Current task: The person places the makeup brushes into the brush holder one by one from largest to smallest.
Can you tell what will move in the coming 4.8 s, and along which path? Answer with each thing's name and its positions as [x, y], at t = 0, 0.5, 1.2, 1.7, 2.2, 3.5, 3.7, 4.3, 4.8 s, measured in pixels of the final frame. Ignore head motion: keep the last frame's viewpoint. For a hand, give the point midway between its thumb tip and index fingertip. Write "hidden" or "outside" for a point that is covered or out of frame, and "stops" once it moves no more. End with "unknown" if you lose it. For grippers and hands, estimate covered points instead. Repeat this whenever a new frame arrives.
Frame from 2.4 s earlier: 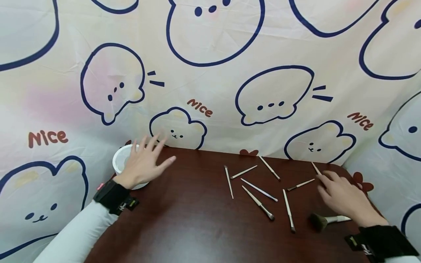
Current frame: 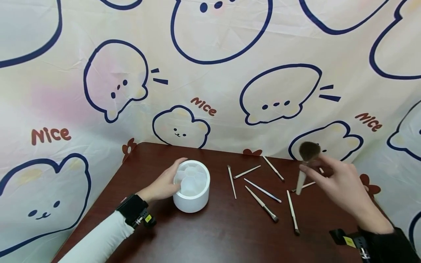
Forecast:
white round brush holder: [191, 186] [210, 195] stops
large fluffy powder brush: [305, 165] [257, 151] [219, 159] [213, 163] [211, 160] stops
round tan-headed brush with black ferrule: [327, 179] [327, 179] [327, 179] [327, 179] [327, 179] [337, 199] [337, 205] [335, 197] [269, 154]
left hand: [192, 171] [212, 180] stops
right hand: [310, 167] [260, 151] [224, 163] [220, 169] [285, 151] [337, 199] [339, 204] [340, 196] [283, 149]

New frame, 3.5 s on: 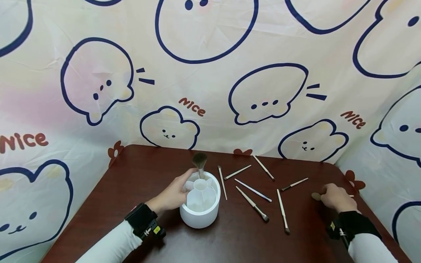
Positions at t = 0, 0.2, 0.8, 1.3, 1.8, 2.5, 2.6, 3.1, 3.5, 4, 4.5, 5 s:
round tan-headed brush with black ferrule: [325, 197] [325, 203] [322, 196] [255, 158] [211, 157] [207, 170] [207, 171] [198, 167] stops
medium dark-bristled brush with cream handle: [253, 204] [253, 204] [253, 204] [253, 204] [253, 204] [253, 204] [253, 204] [253, 204] [253, 204] [253, 203] [246, 212] [240, 215]
left hand: [204, 180] [204, 180] [203, 180] [203, 180] [203, 180] [203, 180] [204, 180] [202, 179] [198, 179] [193, 179] [195, 175] [199, 176]
right hand: [325, 196] [327, 200] [327, 194] [272, 150] [230, 152] [217, 173] [219, 173] [259, 165] [285, 194] [263, 202] [252, 212] [247, 213]

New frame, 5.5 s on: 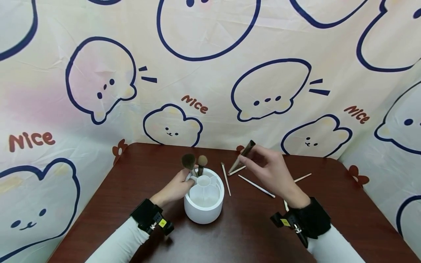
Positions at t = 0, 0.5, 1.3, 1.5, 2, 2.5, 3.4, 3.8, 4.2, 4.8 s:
medium dark-bristled brush with cream handle: [231, 191] [213, 163] [217, 171] stops
slim cream brush with small brown tip: [267, 164] [267, 164] [267, 164] [267, 164] [267, 164] [267, 162] [268, 171] [268, 173] [259, 169] [234, 152]

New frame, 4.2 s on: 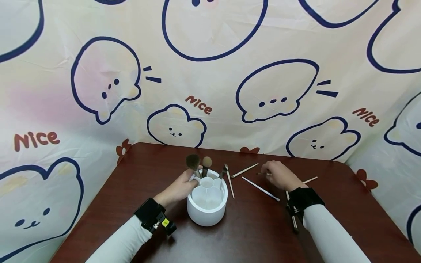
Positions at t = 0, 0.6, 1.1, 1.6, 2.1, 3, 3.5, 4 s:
slim cream brush with small brown tip: [264, 172] [241, 157] [221, 172] [218, 172] [212, 171] stops
long cream brush with grey tip: [291, 210] [291, 210] [291, 210] [291, 210] [291, 210] [295, 211] [292, 224] [283, 184]
left hand: [208, 174] [212, 176] [213, 177] [213, 178] [212, 175] [207, 177] [206, 178] [205, 182]
right hand: [271, 174] [254, 148] [232, 172] [229, 175] [258, 167] [302, 215] [301, 223] [288, 183]

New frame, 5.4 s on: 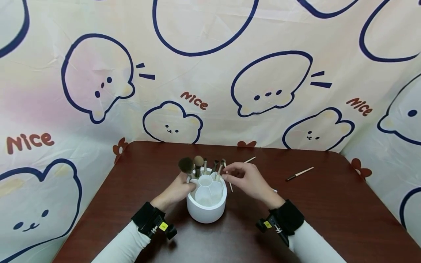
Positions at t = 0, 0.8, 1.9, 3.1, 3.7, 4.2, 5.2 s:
small cream brush with dark ferrule: [300, 174] [294, 176] [281, 167] [226, 177] [224, 181] stops
thin cream detail brush: [249, 161] [249, 161] [249, 161] [249, 161] [249, 161] [242, 164] [241, 150]
right hand: [231, 174] [298, 168] [282, 161] [231, 185] [249, 166] [244, 169] [248, 148]

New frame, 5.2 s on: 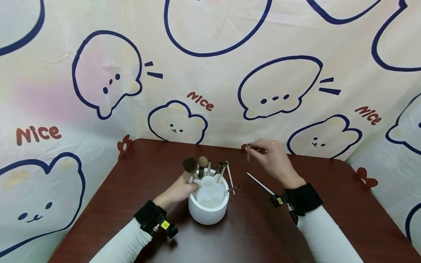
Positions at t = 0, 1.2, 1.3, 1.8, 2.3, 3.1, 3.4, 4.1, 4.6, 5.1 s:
thin cream detail brush: [249, 153] [240, 176] [237, 178] [228, 180] stops
thin white angled brush: [231, 178] [231, 178] [231, 178] [231, 178] [231, 178] [236, 176] [248, 164] [235, 176] [229, 188] [227, 198]
right hand: [253, 151] [255, 168] [249, 173] [236, 183] [247, 167] [243, 178] [253, 163] [239, 180] [232, 194] [250, 185]

